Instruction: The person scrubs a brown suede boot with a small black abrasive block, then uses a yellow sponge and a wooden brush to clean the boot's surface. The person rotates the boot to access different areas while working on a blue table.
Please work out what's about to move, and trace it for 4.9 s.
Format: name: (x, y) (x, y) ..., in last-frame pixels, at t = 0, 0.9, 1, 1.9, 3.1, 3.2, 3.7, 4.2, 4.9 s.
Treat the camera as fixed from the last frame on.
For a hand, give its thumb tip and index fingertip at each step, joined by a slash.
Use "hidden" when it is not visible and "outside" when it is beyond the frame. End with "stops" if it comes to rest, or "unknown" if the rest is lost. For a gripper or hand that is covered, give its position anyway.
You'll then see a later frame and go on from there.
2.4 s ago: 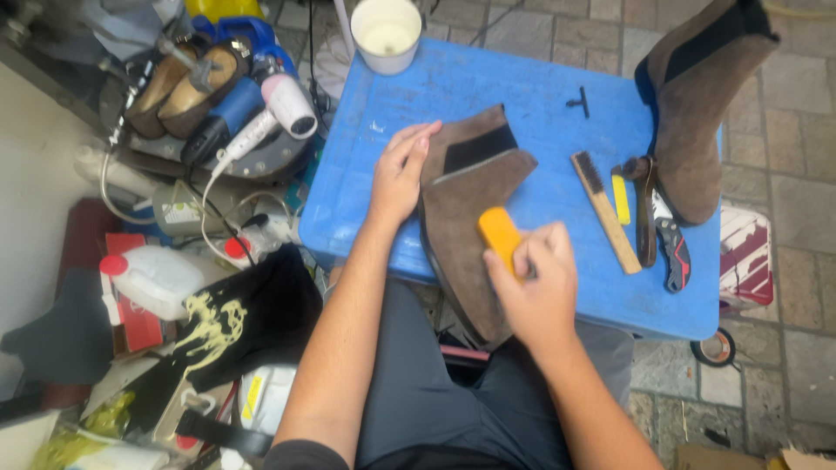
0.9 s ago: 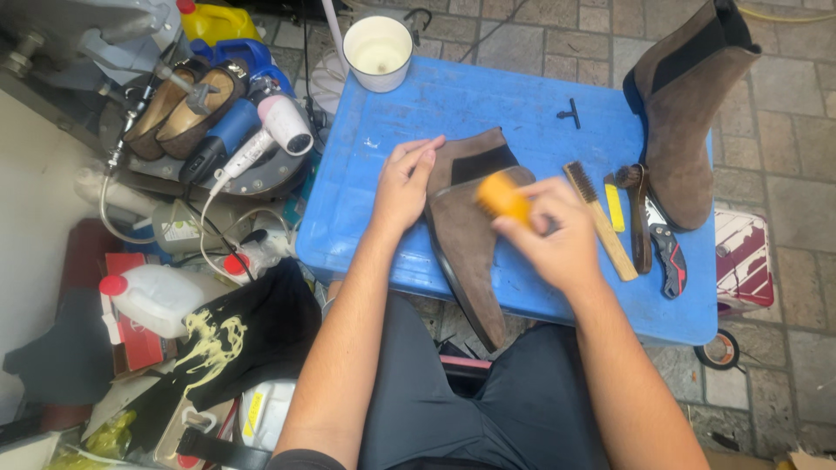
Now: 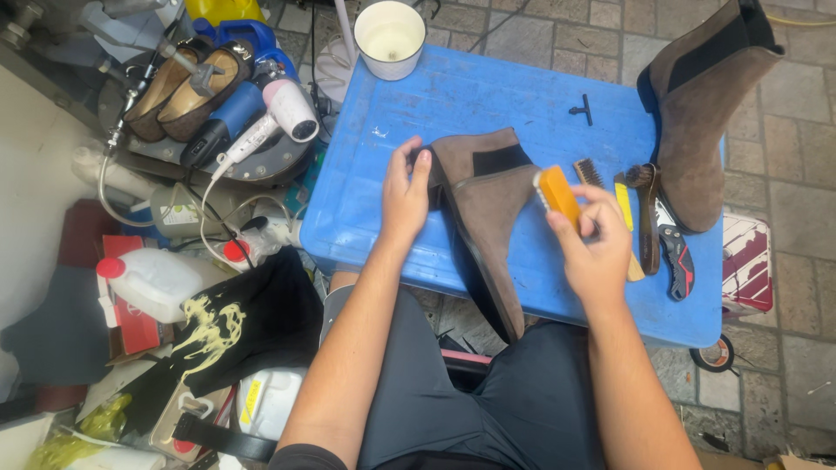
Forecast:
brown suede Chelsea boot: (483, 219) (484, 227) (483, 221) (482, 217) (473, 197) (484, 197) (507, 205) (483, 212) (464, 188)
small orange suede brush: (558, 198) (463, 144) (480, 128) (504, 157) (609, 234) (615, 239) stops
left hand: (425, 153)/(417, 139) (428, 157)/(420, 133) (429, 158)/(421, 135) (427, 156)/(417, 131) (418, 214)/(465, 196) (433, 213)/(481, 199) (421, 203)/(433, 171) (449, 201)/(419, 171) (459, 298)/(382, 234)
right hand: (551, 216)/(585, 235) (466, 151)/(512, 151) (473, 151)/(512, 155) (506, 171)/(549, 175) (574, 253)/(597, 275) (564, 260)/(586, 282) (546, 266)/(570, 285) (547, 265)/(571, 282) (559, 257)/(584, 275)

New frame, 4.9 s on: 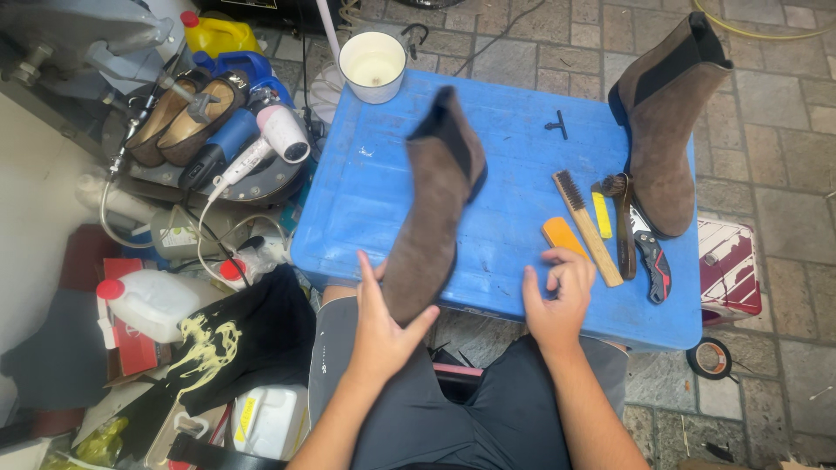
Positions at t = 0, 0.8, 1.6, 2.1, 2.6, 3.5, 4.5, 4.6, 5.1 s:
brown suede Chelsea boot: (434, 206) (436, 194) (421, 207) (431, 201) (429, 205) (442, 206) (436, 224) stops
small orange suede brush: (564, 242) (549, 209) (446, 191) (423, 237) (458, 195) (434, 246) (444, 188) (431, 193) (446, 197)
left hand: (434, 312)/(356, 253) (353, 254)/(335, 218) (357, 265)/(341, 228) (358, 266)/(344, 229) (363, 270)/(348, 235) (410, 297)/(380, 236) stops
right hand: (528, 270)/(552, 285) (546, 226)/(576, 241) (461, 210)/(488, 210) (441, 251)/(475, 246) (469, 215)/(505, 222) (441, 265)/(482, 273) (464, 210)/(489, 218) (454, 213)/(474, 219) (468, 215)/(492, 224)

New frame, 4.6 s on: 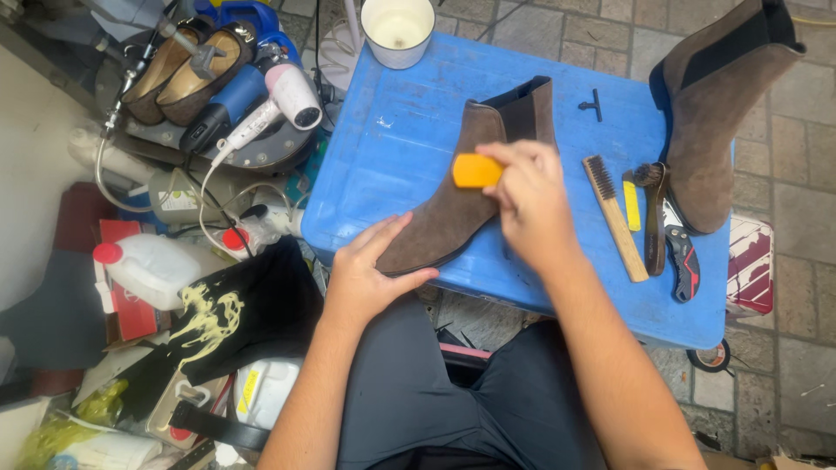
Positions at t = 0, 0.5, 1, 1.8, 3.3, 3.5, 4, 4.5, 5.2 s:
brown suede Chelsea boot: (464, 202) (466, 204) (477, 190) (513, 235) (520, 235) (522, 236) (511, 238) (497, 224) (495, 232)
small orange suede brush: (479, 171) (498, 176) (501, 257) (577, 247) (626, 282) (636, 305) (586, 342) (642, 289) (544, 246)
left hand: (434, 273)/(408, 212) (435, 279)/(410, 218) (434, 278)/(410, 217) (501, 353)/(440, 281) (583, 349)/(529, 301) (567, 356)/(532, 311) (442, 227)/(420, 212) (434, 228)/(407, 220) (455, 284)/(451, 256)
right hand: (491, 192)/(515, 201) (506, 196)/(537, 208) (509, 276)/(535, 286) (568, 257)/(594, 275) (640, 284)/(650, 303) (644, 314)/(652, 330) (591, 350)/(597, 359) (650, 296)/(657, 313) (526, 256)/(559, 281)

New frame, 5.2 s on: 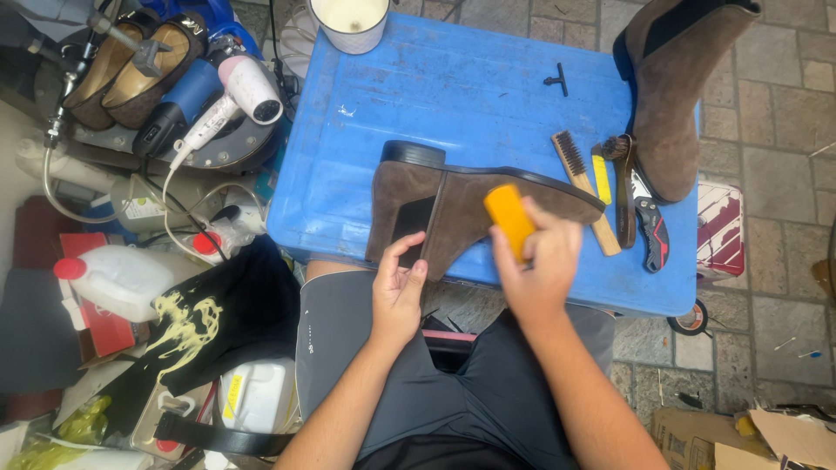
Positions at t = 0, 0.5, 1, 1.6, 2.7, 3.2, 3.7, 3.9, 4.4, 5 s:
brown suede Chelsea boot: (464, 209) (462, 209) (467, 199) (465, 205) (472, 192) (455, 212) (459, 214) (452, 207) (463, 206) (482, 198)
small orange suede brush: (511, 219) (509, 212) (464, 244) (494, 224) (470, 222) (490, 208) (501, 183) (477, 221) (500, 239) (580, 242)
left hand: (427, 264)/(421, 237) (425, 260)/(422, 238) (432, 262)/(410, 225) (445, 270)/(402, 225) (445, 266)/(398, 225) (445, 269)/(397, 227) (445, 271)/(399, 228) (444, 271)/(398, 228) (446, 272)/(399, 228) (478, 254)/(483, 223)
right hand: (494, 231)/(527, 253) (502, 228)/(529, 243) (454, 256)/(491, 272) (481, 238)/(508, 261) (459, 242)/(498, 262) (483, 219)/(531, 228) (489, 206)/(528, 222) (472, 240)/(521, 241) (500, 256)/(552, 246) (570, 250)/(603, 266)

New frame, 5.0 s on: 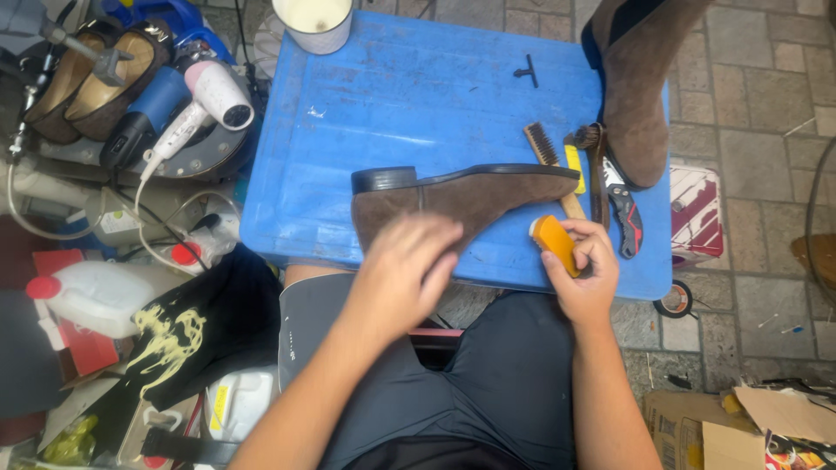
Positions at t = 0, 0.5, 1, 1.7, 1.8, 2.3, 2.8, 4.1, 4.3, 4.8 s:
brown suede Chelsea boot: (451, 205) (451, 215) (439, 215) (435, 216) (439, 219) (443, 217) (445, 208) (433, 221) (427, 226) (426, 227)
small orange suede brush: (555, 243) (547, 229) (535, 170) (483, 179) (509, 161) (569, 168) (531, 174) (468, 177) (450, 218) (440, 185)
left hand: (449, 260)/(453, 229) (417, 184)/(410, 184) (394, 183)/(394, 186) (392, 186)/(396, 187) (387, 190)/(395, 188) (385, 184)/(394, 185) (386, 175)/(396, 177) (387, 204)/(383, 160) (389, 210)/(386, 170) (387, 210)/(386, 170)
right hand: (546, 251)/(579, 266) (535, 240)/(569, 259) (512, 185)/(551, 209) (467, 203)/(497, 217) (496, 182)/(528, 204) (539, 175)/(565, 205) (523, 180)/(554, 206) (460, 199)/(505, 206) (449, 237)/(497, 219) (441, 215)/(478, 215)

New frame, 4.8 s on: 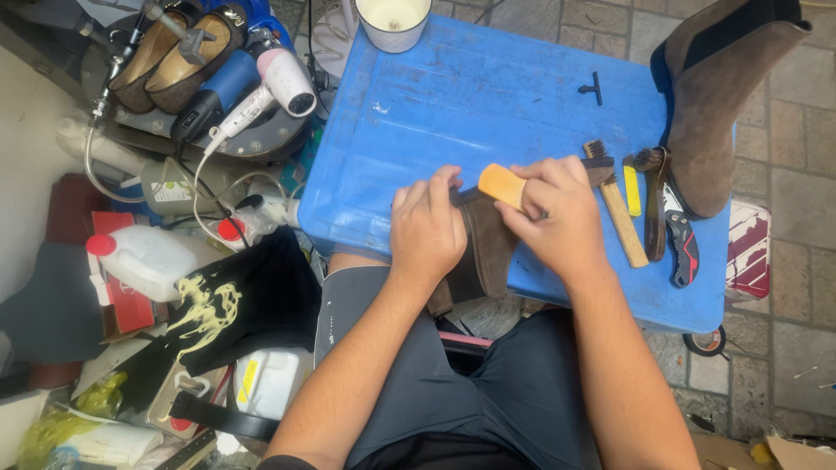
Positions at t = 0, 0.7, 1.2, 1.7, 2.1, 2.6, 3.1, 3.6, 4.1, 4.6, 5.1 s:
brown suede Chelsea boot: (486, 228) (492, 228) (485, 224) (492, 216) (499, 212) (497, 202) (499, 206) (484, 213) (488, 199) (477, 201) (476, 190)
small orange suede brush: (506, 188) (529, 197) (514, 218) (541, 188) (519, 275) (511, 251) (530, 248) (587, 256) (587, 256) (586, 259) (567, 265)
left hand: (448, 206)/(454, 167) (445, 204)/(454, 167) (441, 196)/(452, 166) (438, 189)/(449, 166) (433, 182)/(445, 163) (434, 181)/(445, 164) (436, 180)/(447, 162) (440, 164)/(449, 152) (410, 258)/(401, 257) (451, 272)/(428, 250) (461, 253)/(440, 210)
right hand: (502, 218)/(543, 222) (519, 222)/(548, 234) (509, 235)/(547, 256) (519, 210)/(551, 234) (510, 285)/(564, 273) (506, 278)/(564, 268) (522, 264)/(581, 259) (572, 260)/(618, 280) (571, 265)/(606, 279) (575, 263)/(609, 280) (560, 272)/(593, 283)

